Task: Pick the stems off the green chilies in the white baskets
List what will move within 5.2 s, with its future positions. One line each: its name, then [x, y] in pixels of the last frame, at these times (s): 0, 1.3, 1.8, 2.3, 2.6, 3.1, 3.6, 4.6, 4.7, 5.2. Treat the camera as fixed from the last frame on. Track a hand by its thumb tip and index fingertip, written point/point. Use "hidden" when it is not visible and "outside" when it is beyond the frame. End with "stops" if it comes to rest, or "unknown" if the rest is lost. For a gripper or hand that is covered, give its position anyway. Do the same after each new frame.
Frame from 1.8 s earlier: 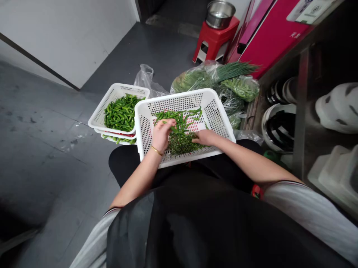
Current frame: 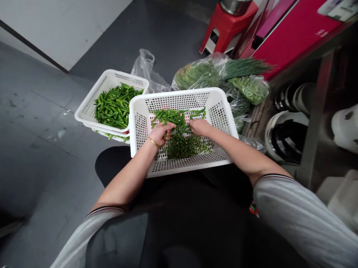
bunch of green chilies: [169, 132] [169, 138] [165, 136] [171, 142] [153, 139] [172, 142] [164, 137] [160, 141] [160, 140] [176, 138]
left hand: [178, 125]/[174, 126] [180, 132]/[174, 133] [172, 127]/[174, 128] [178, 146]/[179, 142] [156, 133]/[162, 133] [184, 139]/[175, 143] [176, 137]/[171, 135] [171, 140]/[169, 136] [173, 140]/[171, 136] [185, 148]/[181, 137]
right hand: [192, 126]/[190, 125] [186, 135]/[189, 136] [188, 128]/[188, 125] [182, 142]/[186, 146] [178, 133]/[184, 133] [178, 128]/[180, 130] [179, 132]/[181, 132] [178, 142]/[181, 140] [179, 141]/[184, 141] [179, 136]/[185, 144]

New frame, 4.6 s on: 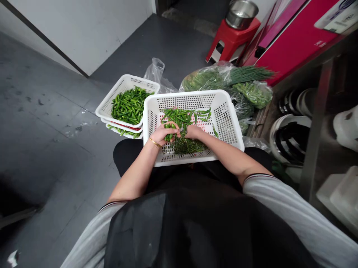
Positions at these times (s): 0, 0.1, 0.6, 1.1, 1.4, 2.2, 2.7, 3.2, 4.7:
bunch of green chilies: [170, 132] [169, 132] [184, 131] [171, 132] [178, 126] [178, 127] [185, 129] [169, 129] [122, 109]
left hand: [179, 131]/[178, 129] [181, 132]/[179, 129] [191, 140]/[188, 131] [180, 132]/[175, 129] [186, 131]/[183, 127] [187, 130]/[183, 128] [193, 135]/[189, 130] [177, 127]/[177, 126] [133, 101]/[129, 101]
right hand: [184, 138]/[187, 137] [186, 136]/[190, 136] [186, 129]/[191, 137] [195, 123]/[193, 121] [195, 128]/[195, 130] [205, 122]/[208, 120] [190, 137]/[193, 139] unknown

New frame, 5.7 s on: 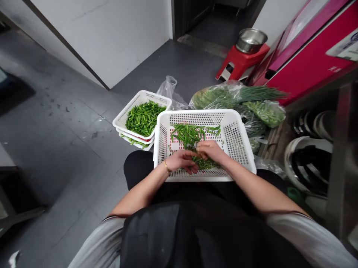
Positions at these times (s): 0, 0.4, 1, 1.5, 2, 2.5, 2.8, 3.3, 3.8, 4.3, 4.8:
bunch of green chilies: [194, 154] [178, 143] [187, 148] [173, 140] [187, 149] [185, 151] [183, 153] [182, 146] [184, 145] [181, 149] [186, 153]
left hand: [196, 164]/[198, 159] [183, 138]/[182, 140] [193, 153]/[190, 156] [178, 131]/[177, 136] [194, 153]/[188, 154] [191, 150]/[185, 156] [189, 152]/[193, 154] [187, 137]/[187, 140] [187, 137]/[185, 141] [189, 140]/[186, 142] [194, 140]/[189, 145]
right hand: [196, 145]/[198, 151] [191, 140]/[194, 141] [188, 141]/[193, 149] [191, 127]/[194, 130] [191, 146]/[191, 150] [191, 144]/[192, 148] [196, 136]/[194, 132] [194, 134]/[193, 134] [192, 146]/[193, 147] [193, 127]/[195, 127] [196, 165]/[198, 167]

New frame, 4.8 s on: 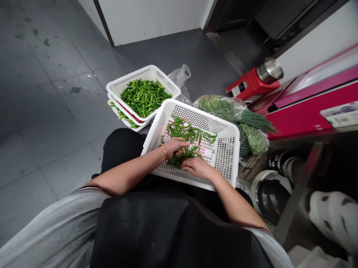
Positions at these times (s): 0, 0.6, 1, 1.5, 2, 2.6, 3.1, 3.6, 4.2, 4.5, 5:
bunch of green chilies: [179, 151] [186, 148] [182, 167] [176, 147] [178, 155] [176, 154] [169, 146] [181, 159] [178, 138] [185, 148] [177, 142]
left hand: [192, 142]/[186, 144] [193, 155]/[186, 151] [197, 165]/[189, 168] [189, 144]/[185, 142] [192, 150]/[185, 148] [187, 146]/[184, 146] [183, 141]/[178, 141] [194, 164]/[191, 158] [183, 145]/[181, 142] [190, 154]/[187, 152] [185, 146]/[184, 138]
right hand: [184, 166]/[185, 169] [192, 147]/[194, 150] [196, 145]/[196, 152] [193, 144]/[194, 146] [187, 160]/[188, 165] [187, 168]/[186, 171] [186, 148]/[188, 149] [192, 151]/[191, 154] [191, 144]/[190, 142] [190, 157]/[189, 161] [191, 138]/[196, 142]

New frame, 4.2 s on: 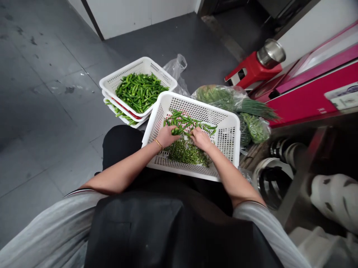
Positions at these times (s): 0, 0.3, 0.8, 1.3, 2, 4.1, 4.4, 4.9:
bunch of green chilies: [177, 132] [184, 141] [176, 135] [179, 136] [171, 133] hidden hidden hidden
bunch of green chilies: hidden hidden hidden hidden hidden hidden [184, 138] [170, 141]
left hand: [182, 138]/[181, 135] [190, 147]/[187, 145] [184, 139]/[183, 131] [189, 140]/[185, 138] [180, 134]/[176, 133] [147, 79]/[148, 78] [190, 136]/[187, 140] [182, 134]/[176, 138]
right hand: [191, 137]/[190, 135] [190, 149]/[189, 154] [191, 131]/[196, 135] [186, 146]/[189, 150] [183, 118]/[184, 117] [177, 125]/[175, 124] [186, 132]/[185, 133] [181, 114]/[178, 113]

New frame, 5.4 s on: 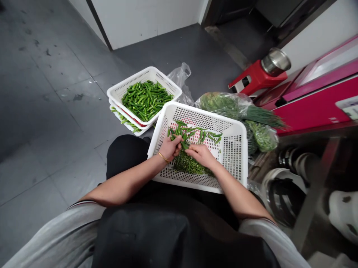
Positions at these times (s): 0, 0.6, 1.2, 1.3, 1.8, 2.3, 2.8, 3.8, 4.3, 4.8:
bunch of green chilies: [180, 143] [177, 138] [163, 136] [177, 140] [186, 166] [178, 141] [177, 143] [185, 149] [186, 151] [185, 158]
left hand: [185, 134]/[182, 140] [188, 140]/[181, 139] [173, 141]/[172, 138] [181, 145]/[176, 141] [188, 176]/[185, 170] [189, 145]/[184, 147] [185, 149]/[183, 147] [195, 154]/[192, 151] [195, 157]/[188, 160] [196, 168]/[193, 168]
right hand: [185, 152]/[188, 158] [183, 132]/[187, 136] [177, 143]/[176, 142] [180, 141]/[180, 142] [190, 158]/[191, 161] [193, 142]/[193, 143] [189, 132]/[189, 127] [193, 149]/[194, 149] [196, 151]/[197, 157] [192, 157]/[191, 159]

